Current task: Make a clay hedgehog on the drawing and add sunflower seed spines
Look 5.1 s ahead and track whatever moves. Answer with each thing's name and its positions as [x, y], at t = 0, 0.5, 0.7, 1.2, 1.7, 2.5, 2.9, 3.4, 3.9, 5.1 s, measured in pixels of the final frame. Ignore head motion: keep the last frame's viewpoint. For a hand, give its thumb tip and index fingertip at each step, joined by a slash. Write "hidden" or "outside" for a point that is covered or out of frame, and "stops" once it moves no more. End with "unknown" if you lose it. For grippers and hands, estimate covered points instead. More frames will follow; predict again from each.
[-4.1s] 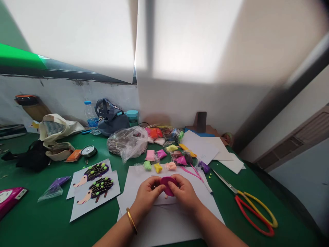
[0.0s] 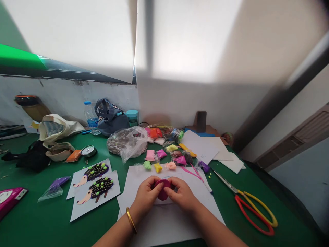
flat magenta clay piece: [163, 189] [165, 191] [164, 193] [166, 192] [165, 191] [166, 184] [166, 182] [167, 180] [167, 186] [167, 185]
left hand: [165, 183]/[163, 185] [164, 182]/[163, 185] [165, 183]/[163, 188] [166, 183]/[164, 188] [163, 181]/[162, 186] [165, 182]/[163, 182] [164, 181]/[162, 179] [166, 185]/[163, 176] [166, 183]/[165, 183] [166, 183]/[165, 177]
right hand: [165, 189]/[164, 189] [168, 185]/[168, 193] [166, 188]/[166, 195] [169, 182]/[168, 188] [167, 183]/[165, 180] [167, 184]/[167, 177] [166, 187]/[166, 173] [166, 189]/[166, 170] [169, 181]/[168, 183] [170, 179]/[168, 180]

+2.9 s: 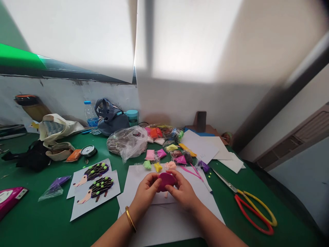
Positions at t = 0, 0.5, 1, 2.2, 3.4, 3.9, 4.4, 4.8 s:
left hand: [164, 180]/[162, 179] [166, 184]/[163, 176] [166, 182]/[165, 183] [166, 183]/[165, 177] [157, 194]/[162, 178] [157, 195]/[164, 181] [159, 195]/[168, 188] [159, 196]/[168, 188]
right hand: [166, 186]/[166, 173] [166, 188]/[166, 170] [169, 181]/[168, 183] [170, 178]/[168, 180] [171, 178]/[168, 179] [172, 179]/[169, 179] [178, 176]/[172, 171] [176, 181]/[172, 174]

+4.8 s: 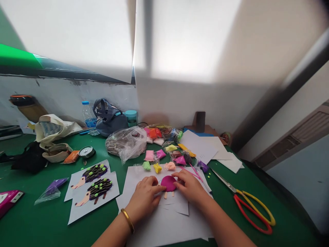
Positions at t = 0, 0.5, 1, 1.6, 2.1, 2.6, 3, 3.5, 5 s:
left hand: [158, 197]/[167, 189] [159, 196]/[167, 189] [157, 187]/[162, 177] [165, 180]/[168, 178] [158, 184]/[166, 178] [156, 198]/[158, 179] stops
right hand: [176, 182]/[171, 175] [172, 188]/[169, 177] [175, 180]/[169, 175] [178, 181]/[170, 177] [179, 183]/[169, 177] [177, 181]/[166, 177] [174, 181]/[164, 177] [174, 183]/[161, 178] [171, 187]/[162, 184]

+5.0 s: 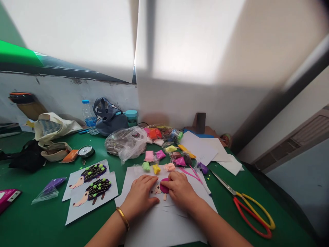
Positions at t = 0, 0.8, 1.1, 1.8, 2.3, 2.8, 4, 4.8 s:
right hand: [170, 188]/[161, 185] [171, 187]/[160, 182] [171, 187]/[160, 182] [168, 187]/[159, 185] [168, 187]/[159, 185] [169, 187]/[159, 182] [166, 195]/[162, 193] [167, 196]/[161, 195]

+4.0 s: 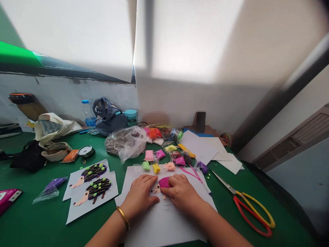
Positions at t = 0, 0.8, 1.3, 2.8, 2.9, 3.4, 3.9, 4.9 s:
right hand: [166, 194]/[161, 192] [167, 195]/[161, 194] [174, 195]/[164, 193] [186, 192]/[173, 187] [186, 191]/[173, 186] [186, 191]/[173, 187] [185, 192]/[171, 185] [186, 189]/[174, 180]

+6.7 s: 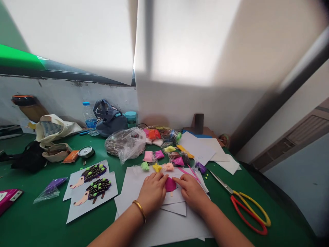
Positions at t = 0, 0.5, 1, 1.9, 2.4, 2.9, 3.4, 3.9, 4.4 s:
left hand: [164, 186]/[170, 176] [157, 193]/[162, 177] [157, 198]/[160, 175] stops
right hand: [184, 187]/[171, 180] [184, 188]/[172, 183] [186, 188]/[173, 183] [186, 190]/[174, 187] [186, 189]/[175, 187] [186, 189]/[173, 183] [180, 184]/[170, 177] [174, 183]/[166, 180] [171, 184]/[165, 181]

